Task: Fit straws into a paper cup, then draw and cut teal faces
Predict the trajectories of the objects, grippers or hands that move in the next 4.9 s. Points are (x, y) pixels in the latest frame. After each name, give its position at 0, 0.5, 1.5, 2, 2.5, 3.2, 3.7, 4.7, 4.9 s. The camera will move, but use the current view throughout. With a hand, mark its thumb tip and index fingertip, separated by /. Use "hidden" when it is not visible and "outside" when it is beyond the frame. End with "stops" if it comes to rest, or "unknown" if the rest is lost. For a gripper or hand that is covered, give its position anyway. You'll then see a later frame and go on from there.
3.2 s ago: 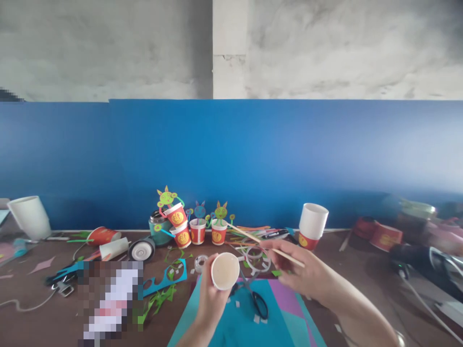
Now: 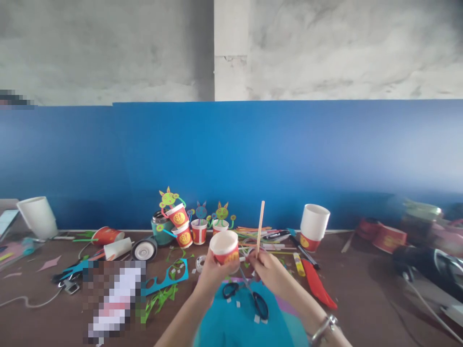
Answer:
red and white paper cup: (225, 250) (231, 257) (225, 257) (221, 264) (229, 284) stops
wooden stick: (259, 234) (256, 242) (254, 285) stops
left hand: (237, 258)/(228, 245) (244, 271)/(229, 245) (237, 262)/(226, 247) (229, 270)/(223, 247) (228, 285)/(229, 265) (222, 245)/(226, 250) unknown
right hand: (252, 255)/(250, 263) (261, 272)/(259, 276) (244, 260)/(239, 260) (245, 306)/(236, 305) (269, 262)/(263, 266) (255, 244)/(250, 245) (254, 237)/(248, 239) unknown

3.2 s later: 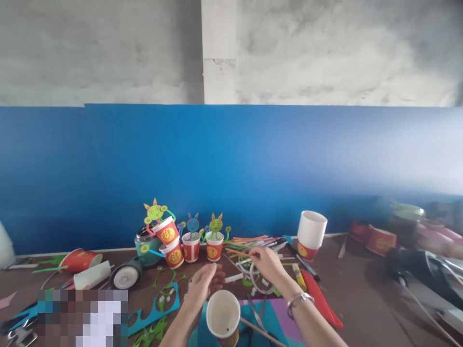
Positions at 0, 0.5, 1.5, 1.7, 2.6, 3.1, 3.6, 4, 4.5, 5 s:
orange straw: hidden hidden (221, 271) (221, 271) (203, 291) (219, 282) (217, 282) (216, 282) (215, 282) (220, 282)
orange straw: hidden hidden hidden hidden (258, 244) (249, 250) (230, 274) (227, 275) (244, 266) (233, 263)
orange straw: hidden hidden hidden hidden (262, 239) (287, 240) (245, 280) (236, 286) (253, 268) (242, 283)

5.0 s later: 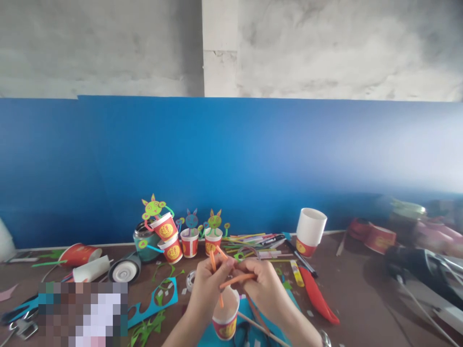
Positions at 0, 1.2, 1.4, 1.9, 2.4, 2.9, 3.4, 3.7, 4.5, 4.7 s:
orange straw: (231, 260) (228, 257) (228, 258) (229, 259) (227, 254) (224, 259) (221, 259) (221, 259) (221, 261) (221, 256)
orange straw: (239, 280) (239, 276) (240, 277) (238, 276) (240, 273) (234, 284) (231, 288) (232, 288) (235, 286) (237, 285)
left hand: (236, 258)/(237, 269) (231, 254)/(235, 259) (233, 255)/(237, 260) (231, 253)/(234, 260) (232, 256)/(232, 258) (227, 258)/(224, 263) (227, 261)/(226, 265) (229, 262)/(228, 266) (229, 262)/(229, 264) (228, 260)/(228, 260)
right hand: (240, 277)/(233, 286) (241, 271)/(232, 275) (241, 273)/(233, 276) (242, 274)/(231, 271) (240, 267)/(231, 267) (233, 270)/(225, 278) (230, 271)/(224, 283) (231, 271)/(226, 286) (231, 271)/(230, 295) (234, 269)/(226, 282)

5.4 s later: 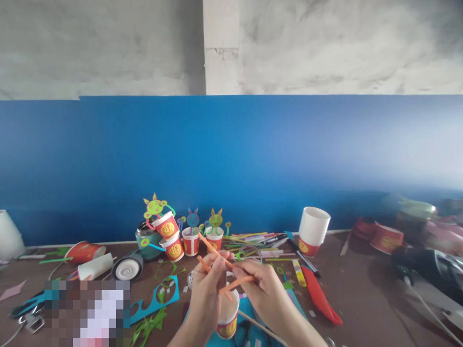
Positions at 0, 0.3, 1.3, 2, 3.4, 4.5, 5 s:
orange straw: (214, 277) (215, 279) (215, 278) (215, 280) (212, 277) (215, 283) (228, 286)
orange straw: (219, 254) (220, 255) (219, 253) (222, 257) (215, 253) (218, 258) (243, 260)
orange straw: (237, 283) (236, 286) (237, 285) (237, 285) (243, 287) (236, 291) (264, 264)
left hand: (225, 258)/(227, 257) (229, 261)/(231, 260) (230, 258)/(232, 259) (233, 263)/(236, 266) (225, 256)/(231, 256) (229, 261)/(234, 262) (243, 263)/(245, 287)
right hand: (232, 266)/(228, 283) (232, 268)/(233, 292) (232, 269)/(234, 291) (233, 270)/(240, 295) (232, 280)/(225, 280) (231, 270)/(224, 285) (247, 251)/(238, 261)

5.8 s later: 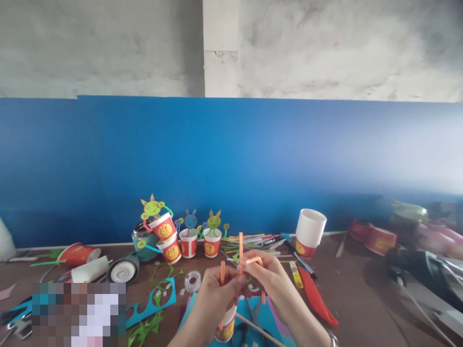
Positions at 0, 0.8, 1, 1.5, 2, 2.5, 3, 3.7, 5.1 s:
orange straw: (222, 281) (217, 285) (215, 288) (215, 285) (218, 291) stops
orange straw: (241, 258) (213, 261) (208, 261) (203, 264) (206, 273) (206, 274) (204, 272) (204, 270) (204, 276)
orange straw: (259, 265) (238, 259) (234, 260) (232, 261) (231, 267) (232, 269) (229, 266) (225, 263) (223, 265)
left hand: (251, 271)/(249, 289) (234, 259)/(233, 257) (224, 254)/(227, 251) (227, 259)/(230, 260) (228, 265)/(225, 264) (230, 267)/(228, 267) (232, 265)/(230, 264) (228, 264)/(227, 259) (228, 269)/(227, 264)
right hand: (242, 259)/(241, 264) (243, 254)/(244, 267) (239, 258)/(237, 268) (238, 268)/(230, 272) (234, 272)/(227, 276) (234, 271)/(228, 278) (237, 270)/(231, 276) (239, 269)/(232, 275) (238, 271)/(233, 279)

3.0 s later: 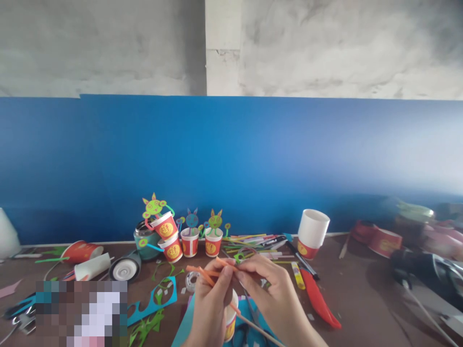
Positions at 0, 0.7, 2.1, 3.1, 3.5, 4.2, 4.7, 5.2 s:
orange straw: (230, 266) (226, 263) (224, 265) (223, 265) (223, 269) (221, 266) stops

